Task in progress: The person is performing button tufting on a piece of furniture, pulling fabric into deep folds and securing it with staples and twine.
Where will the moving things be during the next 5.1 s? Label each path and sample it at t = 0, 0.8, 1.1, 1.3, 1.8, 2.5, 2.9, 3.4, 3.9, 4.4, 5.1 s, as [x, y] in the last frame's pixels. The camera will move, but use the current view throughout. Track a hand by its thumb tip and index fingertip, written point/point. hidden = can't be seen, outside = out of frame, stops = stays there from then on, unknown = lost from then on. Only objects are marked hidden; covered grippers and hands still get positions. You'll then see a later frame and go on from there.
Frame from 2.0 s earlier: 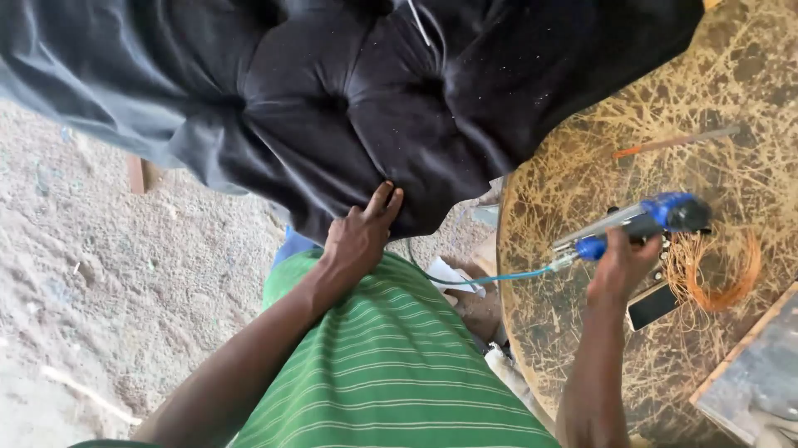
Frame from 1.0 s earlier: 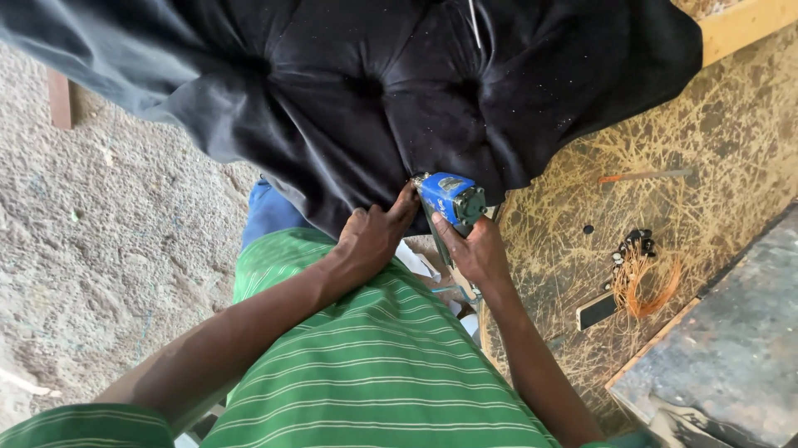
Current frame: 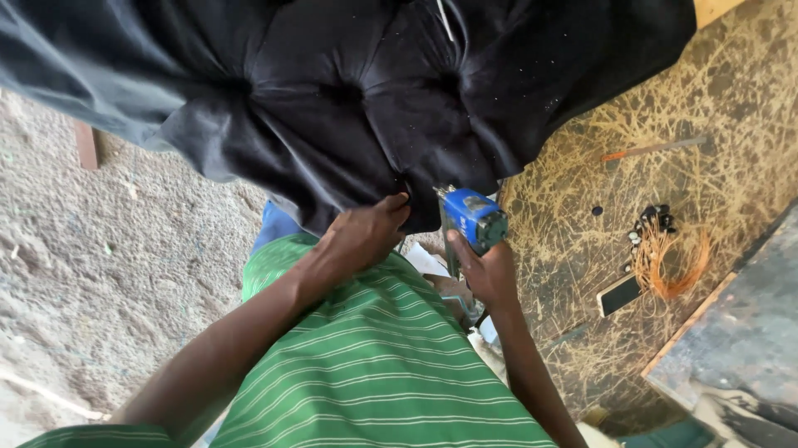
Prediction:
blue pneumatic staple gun: [469, 221] [510, 266] [544, 257] [569, 257] [553, 247] [576, 224] [570, 225] [583, 227] stops
black tufted velvet panel: [355, 75] [381, 70] [381, 70] [381, 70] [381, 70] [381, 70] [381, 70] [381, 70] [383, 42] [374, 49] [369, 52]
left hand: [403, 236]/[410, 211] [461, 136]/[478, 101] [472, 158]/[486, 119] [485, 197]/[485, 136] [466, 229]/[485, 153] [482, 230]/[498, 190] [448, 107]/[464, 80] [477, 111]/[480, 68] [476, 111]/[478, 64] [473, 116]/[483, 73] [472, 122]/[483, 79]
right hand: [456, 237]/[464, 236] [511, 266]/[509, 277] [547, 254]/[541, 264] [576, 252]/[564, 270] [554, 246]/[558, 253] [559, 223]/[606, 231] [555, 226]/[601, 233] [560, 216]/[577, 215] [518, 150]/[474, 141] [518, 172]/[540, 179] [477, 131]/[478, 139]

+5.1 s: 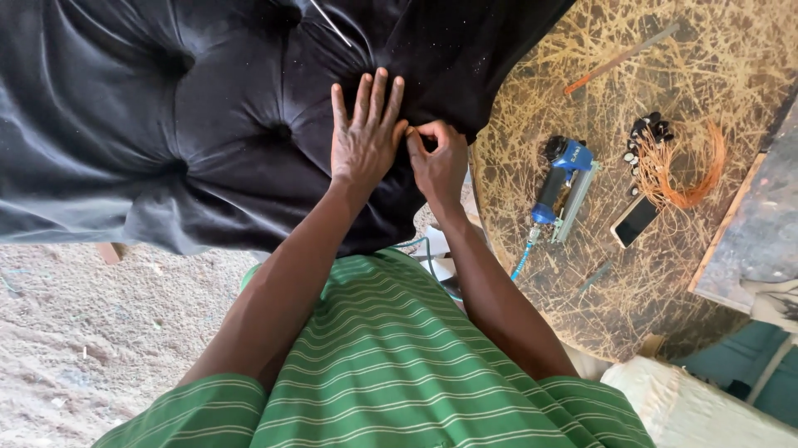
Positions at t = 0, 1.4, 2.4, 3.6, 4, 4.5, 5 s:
blue pneumatic staple gun: [564, 182] [571, 165] [435, 144] [466, 164] [468, 160] [427, 165] [415, 158]
black tufted velvet panel: [274, 102] [282, 102] [283, 111] stops
left hand: [407, 122]/[400, 79] [412, 216]/[409, 146] [408, 217]/[404, 148] [387, 126]/[379, 86] [389, 142]/[385, 99] [392, 149]/[380, 112] [388, 155]/[383, 106]
right hand: [412, 132]/[416, 138] [546, 184]/[559, 187] [432, 168]/[458, 169] [449, 186]/[458, 187] [450, 184]/[462, 189] [420, 190]/[459, 203] [410, 183]/[439, 192]

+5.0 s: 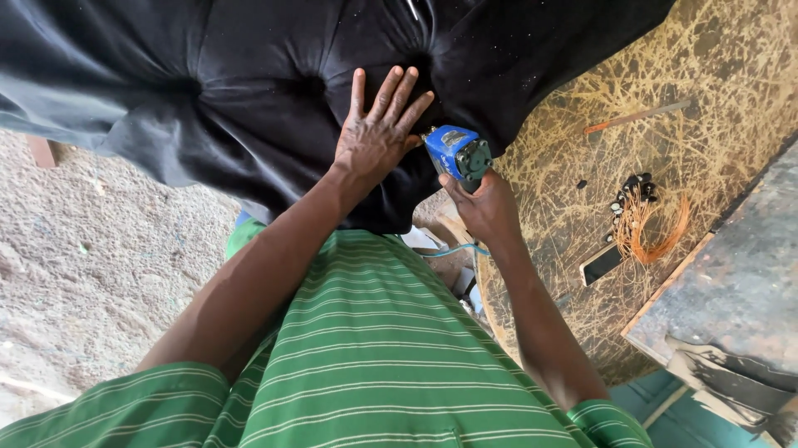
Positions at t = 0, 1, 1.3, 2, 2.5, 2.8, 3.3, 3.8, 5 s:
blue pneumatic staple gun: [456, 156] [438, 178] [425, 183] [429, 198] [423, 195] [412, 205] [415, 201] [477, 238] [615, 261]
black tufted velvet panel: [318, 72] [323, 70] [321, 71] [323, 71] [322, 67] [323, 68] [322, 72] [323, 67] [340, 31]
left hand: [419, 143]/[432, 92] [398, 234]/[407, 160] [396, 235]/[404, 166] [401, 242]/[401, 185] [400, 241]/[399, 195] [401, 240]/[400, 198] [400, 237]/[399, 198] [404, 226]/[407, 196] [371, 268]/[371, 248]
right hand: [442, 179]/[464, 195] [438, 187]/[455, 187] [431, 188]/[451, 200] [424, 201]/[452, 216] [419, 196]/[441, 208] [414, 202]/[436, 220] [413, 198]/[438, 211] [447, 229]/[456, 230] [555, 227]/[591, 229]

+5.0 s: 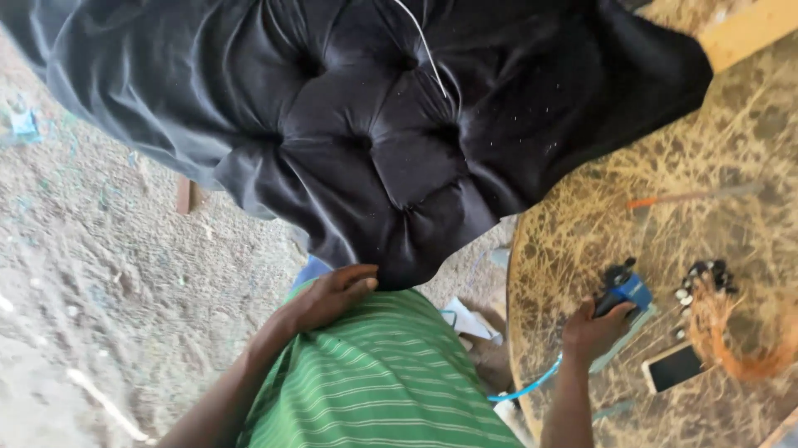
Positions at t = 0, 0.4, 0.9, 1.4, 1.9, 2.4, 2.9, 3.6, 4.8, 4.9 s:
blue pneumatic staple gun: [620, 302] [606, 298] [586, 299] stops
black tufted velvet panel: [380, 100] [347, 95] [327, 88] [338, 84] [375, 52] [378, 49] [366, 61] [302, 50] [339, 100] [341, 102]
left hand: [374, 281]/[382, 269] [305, 251]/[324, 257] [274, 230]/[282, 226] [290, 236]/[288, 240] [327, 255]/[341, 258] [302, 232]/[292, 255] [292, 239]/[304, 251] [299, 240]/[312, 244] [284, 201]/[290, 214] [281, 211]/[282, 232]
right hand: [592, 299]/[635, 306] [578, 301]/[623, 303] [595, 299]/[628, 304] [554, 37]/[563, 17] outside outside outside [275, 168]/[268, 128] [367, 268]/[375, 272] [368, 266]/[392, 268]

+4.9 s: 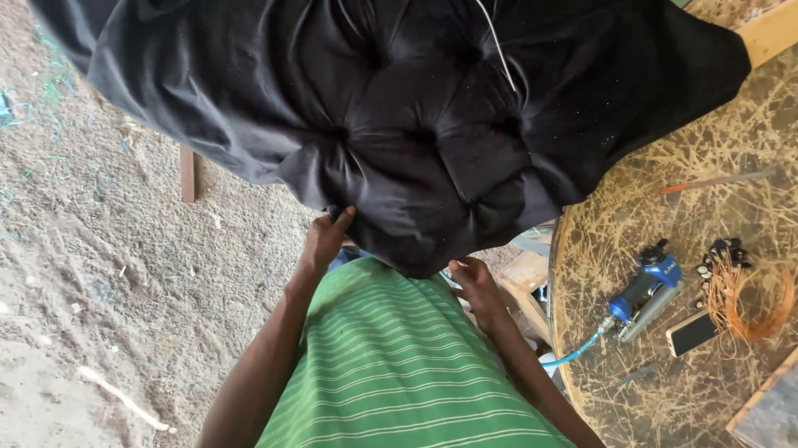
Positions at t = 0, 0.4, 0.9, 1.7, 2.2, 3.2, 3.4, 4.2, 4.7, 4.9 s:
black tufted velvet panel: [418, 97] [421, 103] [410, 107] [419, 125] [419, 137] [418, 144] [411, 150] [406, 154] [415, 150] [419, 149]
left hand: [359, 209]/[352, 228] [352, 192]/[353, 201] [428, 242]/[403, 143] [412, 265]/[413, 259] [418, 274]/[407, 272] [402, 251]/[400, 259] [324, 240]/[328, 241] [385, 221]/[387, 220] [402, 224]/[401, 220] [402, 236]/[400, 227]
right hand: [451, 260]/[462, 259] [473, 219]/[460, 215] [483, 152]/[457, 173] [456, 232]/[448, 234] [454, 246]/[447, 249] [439, 232]/[431, 229] [438, 239]/[431, 237] [427, 247]/[422, 246] [420, 245]/[417, 245] [418, 245]/[415, 245]

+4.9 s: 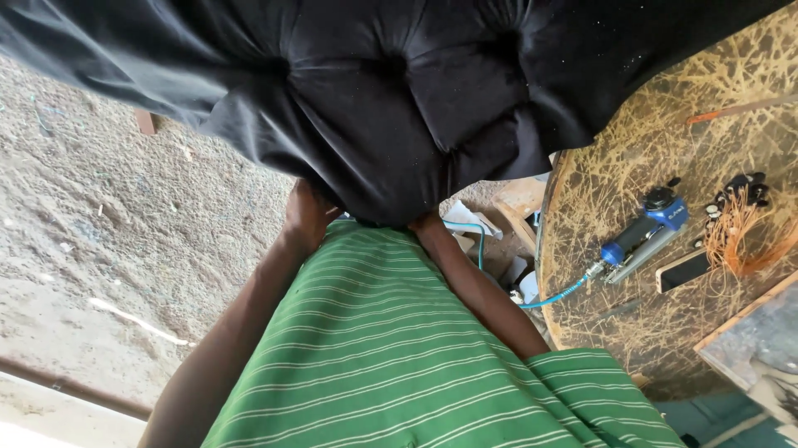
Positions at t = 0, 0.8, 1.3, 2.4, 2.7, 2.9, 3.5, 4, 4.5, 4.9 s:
blue pneumatic staple gun: [645, 234] [645, 234] [645, 234] [606, 270] [464, 229] [430, 215] [419, 210] [448, 216] [445, 196] [510, 225]
black tufted velvet panel: [387, 68] [402, 42] [394, 47] [374, 55] [378, 54] [371, 51] [370, 50] [369, 46] [369, 39] [348, 0]
left hand: [357, 194]/[357, 179] [407, 205]/[370, 199] [388, 228]/[396, 202] [391, 198]/[364, 191] [394, 195]/[373, 193] [390, 196]/[363, 194] [395, 196]/[353, 192] [386, 200]/[356, 199] [392, 198]/[354, 195] [365, 185]/[356, 179]
right hand: [396, 180]/[394, 178] [388, 180]/[387, 179] [454, 201]/[450, 192] [568, 263]/[578, 266] [437, 243]/[447, 232] [407, 238]/[428, 258] [397, 232]/[423, 239] [424, 236]/[443, 241] [427, 217]/[452, 223] [488, 230]/[488, 245]

